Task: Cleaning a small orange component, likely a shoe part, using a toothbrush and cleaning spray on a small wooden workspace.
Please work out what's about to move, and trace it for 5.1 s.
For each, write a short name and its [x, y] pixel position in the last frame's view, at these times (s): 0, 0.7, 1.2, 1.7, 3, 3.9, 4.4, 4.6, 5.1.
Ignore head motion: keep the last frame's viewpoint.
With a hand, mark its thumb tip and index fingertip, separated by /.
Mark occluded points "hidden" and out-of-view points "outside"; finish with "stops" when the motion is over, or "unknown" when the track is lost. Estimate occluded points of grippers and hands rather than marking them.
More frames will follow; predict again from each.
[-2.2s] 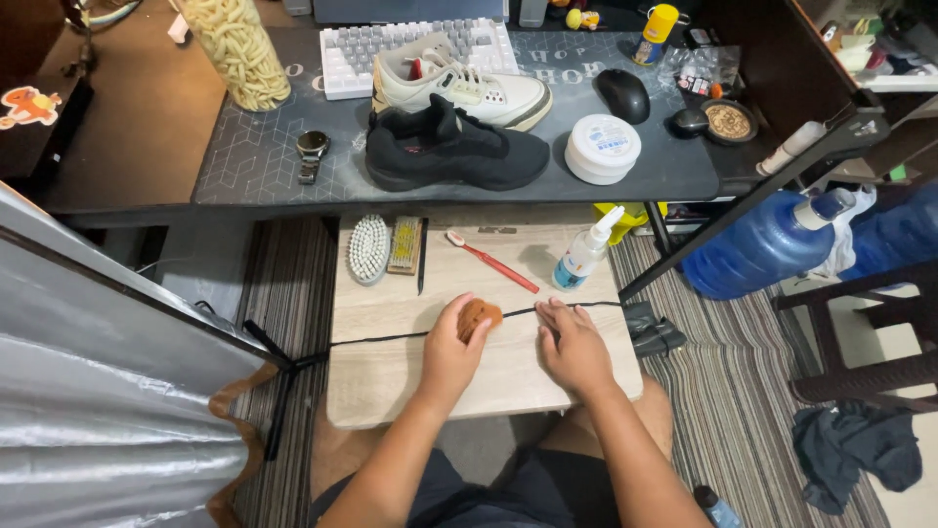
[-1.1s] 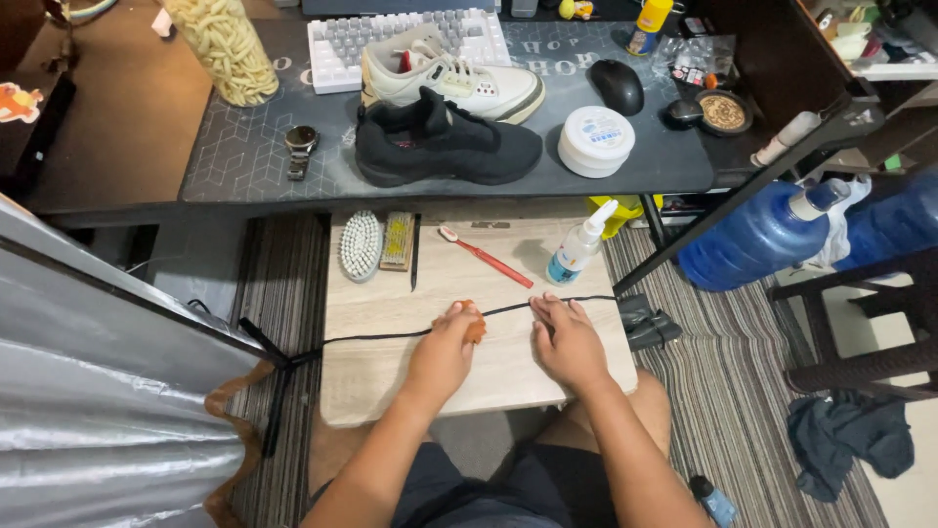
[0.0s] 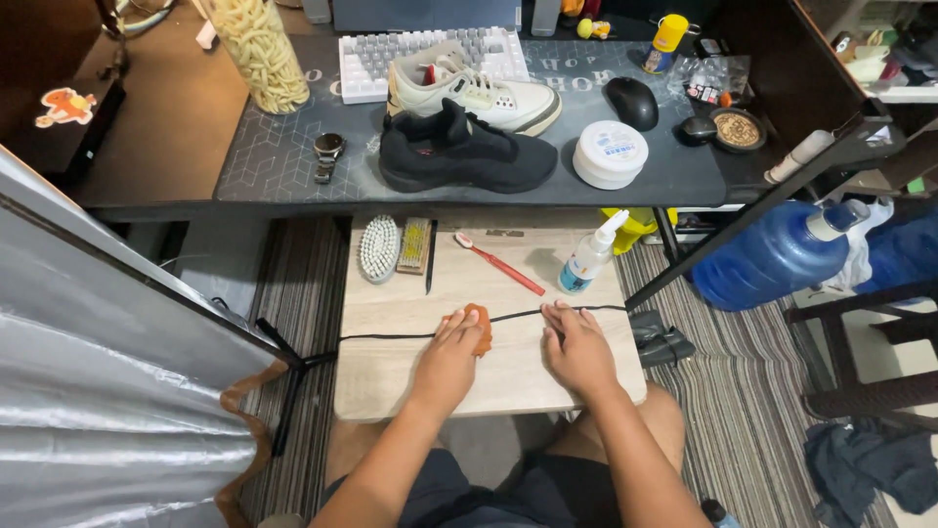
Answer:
orange sponge: [475, 329] [477, 328] [477, 333] [473, 335] [501, 331] [515, 335] [459, 341] [449, 322] [501, 318]
left hand: [471, 344]/[481, 330] [470, 351]/[482, 327] [470, 358]/[482, 335] [460, 359]/[476, 329] [500, 350]/[504, 332] [513, 352]/[522, 331] [455, 365]/[464, 340] [442, 348]/[453, 317] [500, 333]/[514, 317]
right hand: [547, 332]/[549, 313] [549, 330]/[551, 314] [551, 339]/[549, 313] [547, 344]/[549, 318] [528, 348]/[523, 323] [534, 349]/[530, 322] [528, 345]/[526, 322] stops

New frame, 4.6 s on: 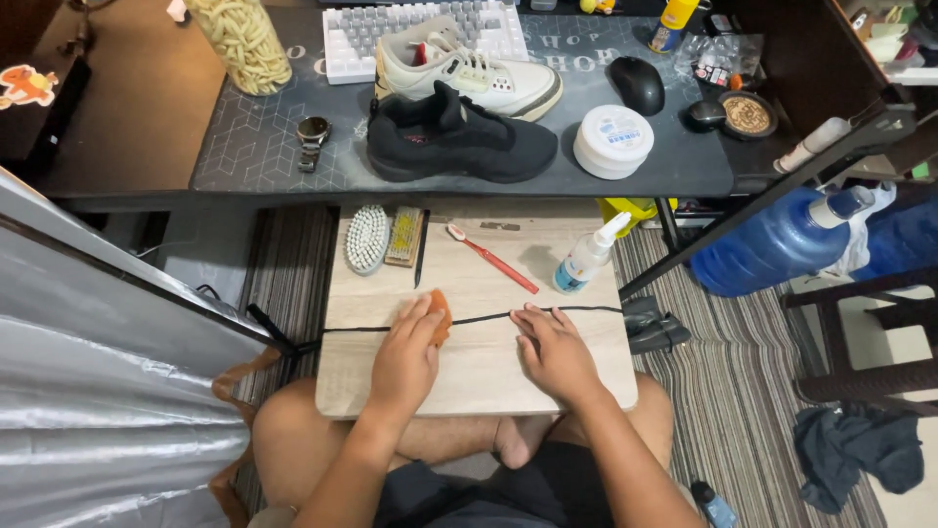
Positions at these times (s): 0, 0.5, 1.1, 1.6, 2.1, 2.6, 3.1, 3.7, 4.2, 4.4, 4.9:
orange sponge: [437, 317] [491, 312] [490, 318] [489, 319] [464, 325] stops
black shoelace: [472, 320] [472, 320] [472, 320] [472, 320] [485, 324] [492, 326] stops
left hand: [430, 343]/[441, 312] [491, 328]/[505, 312] [487, 339]/[501, 316] [508, 358]/[496, 320] [477, 362]/[474, 332] [477, 362]/[473, 336] [477, 363]/[474, 338] [476, 363]/[475, 338] [481, 357]/[475, 339] [480, 356]/[471, 318] [480, 356]/[467, 319]
right hand: [520, 340]/[517, 315] [520, 339]/[517, 312] [523, 345]/[519, 315] [522, 354]/[520, 328] [489, 370]/[485, 330] [520, 355]/[535, 321] [544, 353]/[572, 320] [545, 345]/[577, 311] [555, 347]/[584, 317] [557, 347]/[588, 318] [588, 291]/[646, 260]

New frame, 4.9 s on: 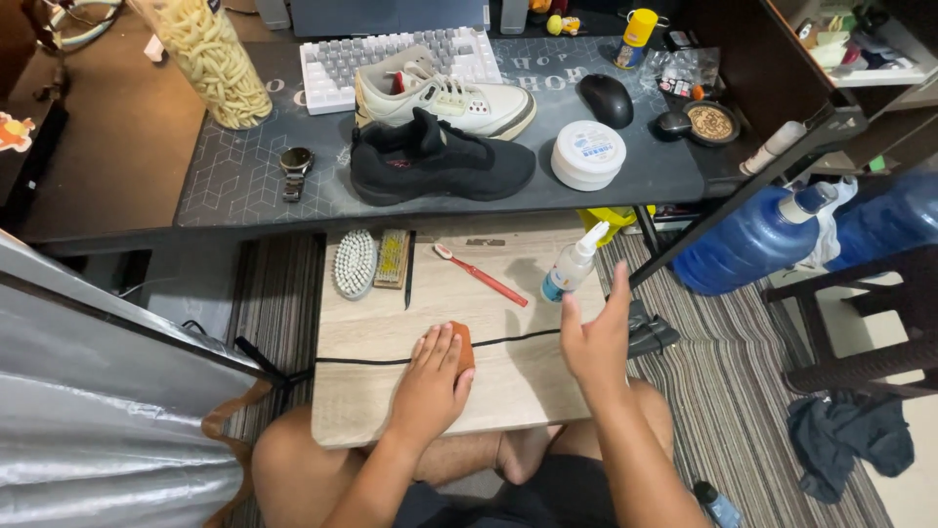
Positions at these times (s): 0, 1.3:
clear spray bottle with blue label: [570, 268] [535, 434]
right hand: [570, 300]/[622, 268] [506, 375]/[504, 382]

